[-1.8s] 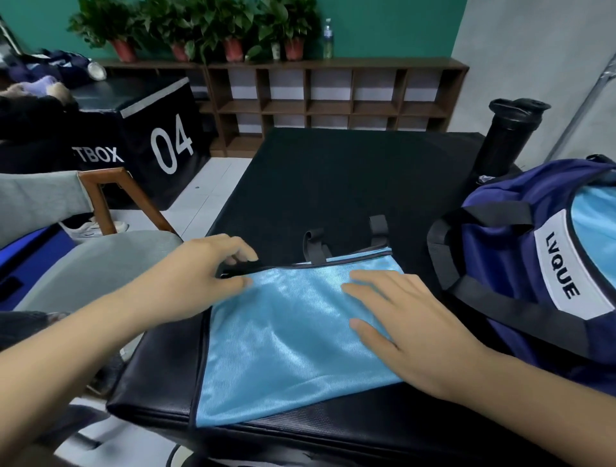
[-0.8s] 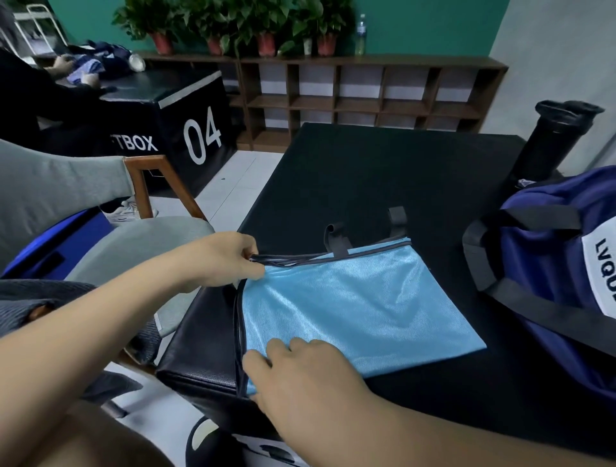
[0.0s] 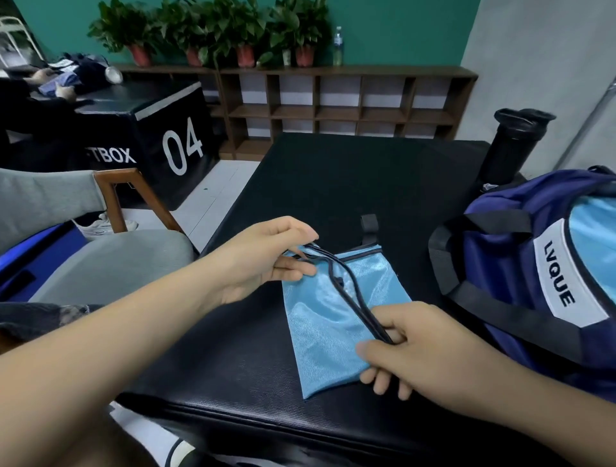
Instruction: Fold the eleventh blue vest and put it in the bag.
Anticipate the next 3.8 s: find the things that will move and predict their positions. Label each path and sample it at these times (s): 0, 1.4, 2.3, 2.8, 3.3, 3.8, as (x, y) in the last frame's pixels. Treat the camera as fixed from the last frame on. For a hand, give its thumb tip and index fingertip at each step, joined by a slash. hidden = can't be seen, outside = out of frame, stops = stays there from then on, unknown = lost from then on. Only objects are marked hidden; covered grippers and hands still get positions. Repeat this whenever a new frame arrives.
light blue vest with black trim: (337, 313) (343, 304) (358, 329) (354, 319) (357, 322) (369, 319)
left hand: (313, 234)/(317, 241) (339, 382)/(332, 368) (331, 324)/(324, 306) (326, 288)/(318, 298) (328, 291)/(318, 293) (312, 254)/(306, 279)
right hand: (366, 347)/(375, 359) (378, 336)/(380, 330) (382, 299)/(397, 319) (394, 302)/(384, 276) (341, 305)/(349, 293) (350, 310)/(368, 302)

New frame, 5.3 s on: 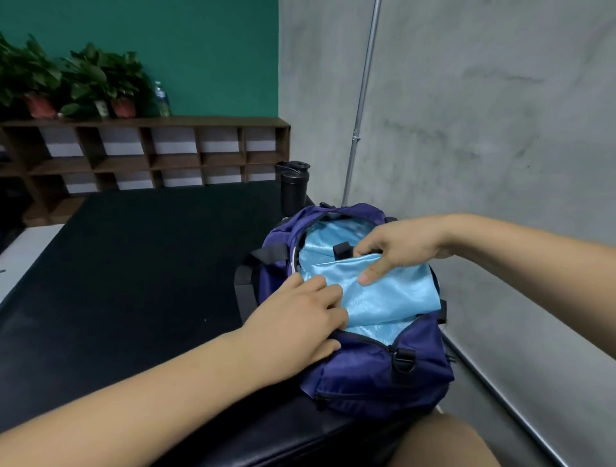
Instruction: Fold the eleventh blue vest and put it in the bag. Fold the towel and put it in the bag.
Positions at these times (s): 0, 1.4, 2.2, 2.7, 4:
light blue vest with black trim: (380, 292) (386, 310) (368, 313) (373, 316) (373, 316)
left hand: (343, 353)/(337, 334) (367, 306)/(368, 311) (322, 292)/(333, 295) (24, 393)/(39, 390) outside
right hand: (358, 282)/(364, 272) (424, 313)/(431, 302) (372, 294)/(382, 289) (159, 369)/(166, 369) outside

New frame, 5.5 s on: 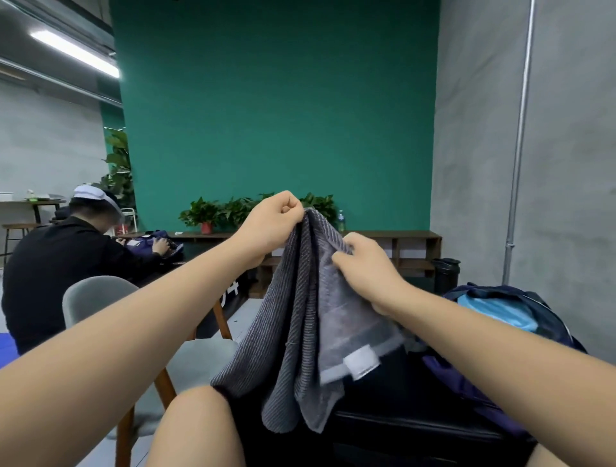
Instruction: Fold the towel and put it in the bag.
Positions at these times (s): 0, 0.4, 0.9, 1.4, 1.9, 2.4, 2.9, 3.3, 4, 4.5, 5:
gray striped towel: (303, 323) (349, 316) (361, 314) (336, 289) (337, 298) (293, 271) (301, 272) (309, 307) (310, 323) (318, 330) (331, 332)
left hand: (299, 208)/(295, 219) (341, 207)/(327, 230) (276, 249)/(275, 240) (273, 226)/(272, 231) (245, 235)/(242, 229) (233, 232)/(233, 232) (289, 272)/(287, 278) (324, 316)/(321, 322) (348, 361)/(351, 365) (353, 366)/(356, 359) (310, 358)/(313, 351)
right hand: (337, 254)/(335, 259) (359, 213)/(376, 229) (384, 223)/(402, 229) (411, 207)/(419, 212) (415, 205)/(421, 208) (366, 210)/(365, 213) (380, 277)/(373, 278) (339, 325)/(340, 329) (354, 338)/(358, 339) (354, 325)/(354, 318) (365, 317)/(372, 314)

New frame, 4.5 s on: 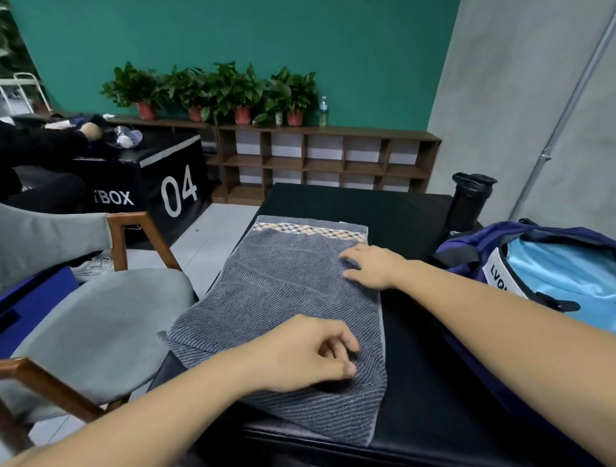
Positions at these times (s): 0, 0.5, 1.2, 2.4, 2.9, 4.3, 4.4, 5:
gray striped towel: (294, 308) (315, 303) (319, 297) (327, 289) (327, 286) (312, 329) (315, 337) (329, 346)
left hand: (351, 368)/(355, 353) (278, 345)/(283, 331) (284, 360)/(288, 353) (261, 339)/(263, 327) (260, 291)/(253, 293) (256, 337)/(248, 336) (256, 341)/(249, 341) (256, 298)/(250, 293)
right hand: (344, 271)/(344, 257) (358, 255)/(366, 249) (340, 405)/(342, 376) (383, 354)/(384, 344) (388, 308)/(402, 325) (379, 325)/(382, 330) (383, 329)/(393, 337) (422, 262)/(407, 267)

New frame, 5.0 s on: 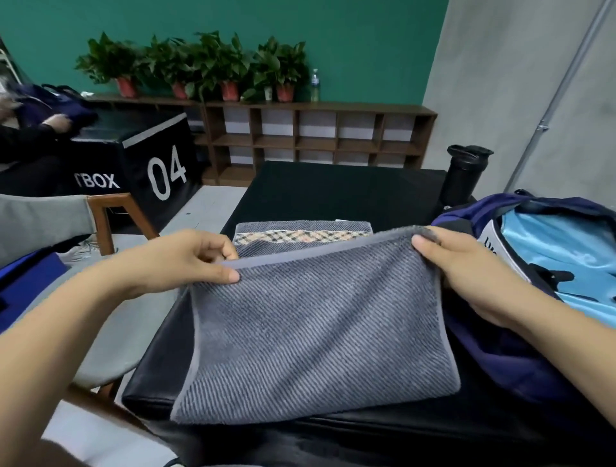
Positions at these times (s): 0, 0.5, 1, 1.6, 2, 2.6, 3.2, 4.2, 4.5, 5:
gray striped towel: (318, 323) (309, 282) (313, 294) (307, 282) (309, 279) (308, 277) (309, 272) (308, 260) (312, 253) (305, 308)
left hand: (241, 277)/(235, 272) (242, 207)/(241, 208) (243, 220)/(246, 227) (237, 207)/(234, 214) (235, 211)/(233, 219) (239, 206)/(233, 216) (252, 205)/(235, 207) (234, 313)/(237, 304) (227, 289)/(229, 281) (223, 271)/(224, 274)
right hand: (414, 235)/(398, 241) (384, 199)/(383, 215) (392, 237)/(382, 238) (381, 227)/(377, 227) (376, 214)/(373, 211) (379, 221)/(382, 221) (377, 219)/(388, 216) (401, 323)/(393, 312) (392, 286)/(398, 288) (394, 266)/(389, 264)

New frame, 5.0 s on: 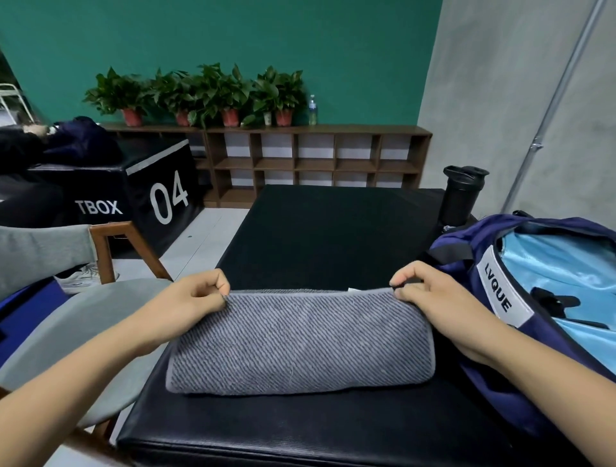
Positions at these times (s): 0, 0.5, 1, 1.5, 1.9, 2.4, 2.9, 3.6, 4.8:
gray striped towel: (306, 340) (307, 321) (309, 322) (305, 323) (305, 323) (298, 325) (280, 318) (321, 314) (328, 315)
left hand: (222, 302)/(223, 305) (238, 273)/(237, 278) (234, 280)/(227, 267) (315, 326)/(308, 292) (264, 331)/(257, 293) (227, 320)/(205, 325) (205, 295)/(189, 302) (335, 276)/(321, 263) (305, 287)/(282, 306)
right hand: (396, 292)/(391, 291) (388, 300)/(391, 276) (385, 291)/(388, 264) (326, 324)/(327, 293) (349, 332)/(349, 298) (354, 332)/(355, 298) (358, 334)/(358, 303) (371, 342)/(368, 310) (355, 330)/(345, 315)

